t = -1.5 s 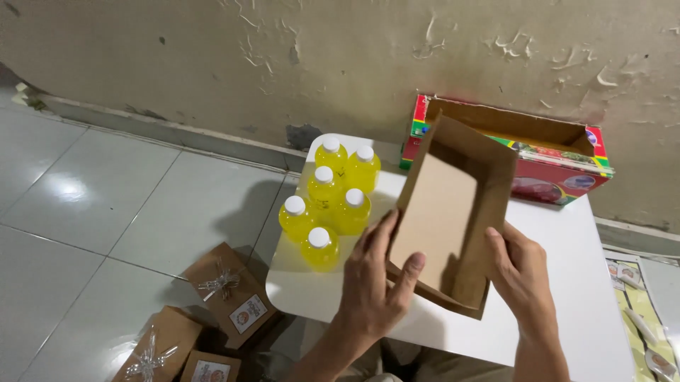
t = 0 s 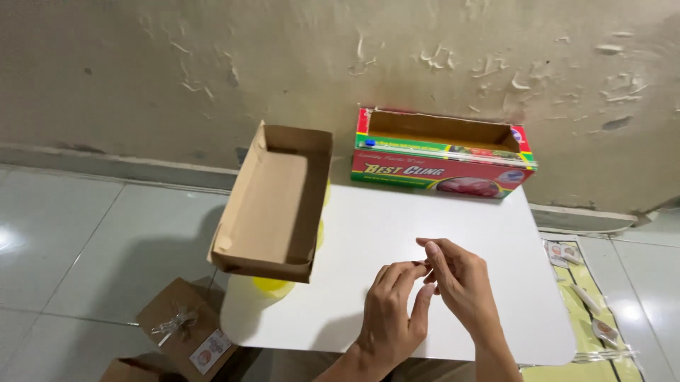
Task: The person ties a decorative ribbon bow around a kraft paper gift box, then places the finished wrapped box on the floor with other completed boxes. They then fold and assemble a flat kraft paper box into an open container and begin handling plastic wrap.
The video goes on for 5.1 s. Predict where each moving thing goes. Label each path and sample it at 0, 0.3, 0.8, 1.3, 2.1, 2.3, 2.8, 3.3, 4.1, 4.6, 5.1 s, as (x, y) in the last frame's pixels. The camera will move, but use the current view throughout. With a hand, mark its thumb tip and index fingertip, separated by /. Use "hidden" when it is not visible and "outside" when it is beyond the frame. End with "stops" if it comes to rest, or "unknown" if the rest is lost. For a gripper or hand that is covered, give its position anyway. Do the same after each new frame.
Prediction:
clear plastic wrap sheet: hidden hidden hidden hidden hidden hidden (445, 157) (447, 152) (453, 147) (466, 145) (483, 146)
left hand: (428, 290)/(430, 271) (440, 245)/(438, 227) (379, 141)/(365, 138) (369, 149)/(354, 146) (363, 147)/(354, 151) (366, 137)/(360, 142) (370, 137)/(369, 128) (365, 130)/(364, 127) (368, 125)/(369, 124) (372, 128)/(373, 125) (379, 127)/(379, 126)
right hand: (425, 247)/(416, 246) (464, 223)/(459, 224) (512, 162)/(521, 166) (509, 162)/(521, 167) (516, 157)/(522, 166) (523, 152)/(522, 164) (525, 147)/(538, 132) (536, 143)/(543, 135) (547, 137)/(558, 132) (575, 142)/(588, 133) (616, 149)/(637, 136)

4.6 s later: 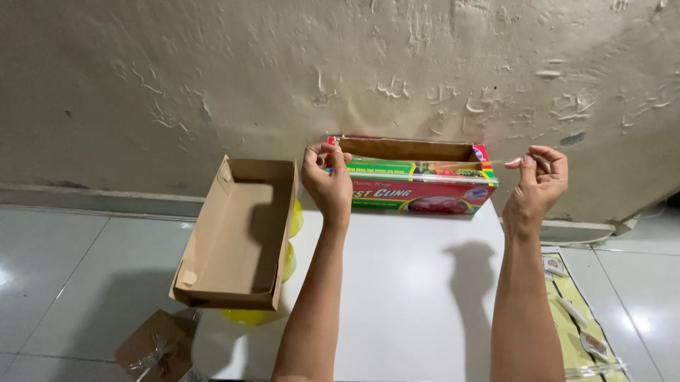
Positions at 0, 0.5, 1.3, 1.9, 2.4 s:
clear plastic wrap sheet: (425, 166) (434, 166) (419, 261) (405, 256) (405, 259)
left hand: (337, 153)/(337, 150) (336, 152)/(335, 152) (324, 291)/(331, 288) (328, 284)/(332, 282) (333, 305)/(330, 293)
right hand: (525, 158)/(534, 150) (557, 164)/(571, 151) (534, 293)/(539, 285) (478, 299)/(471, 291) (480, 304)/(480, 311)

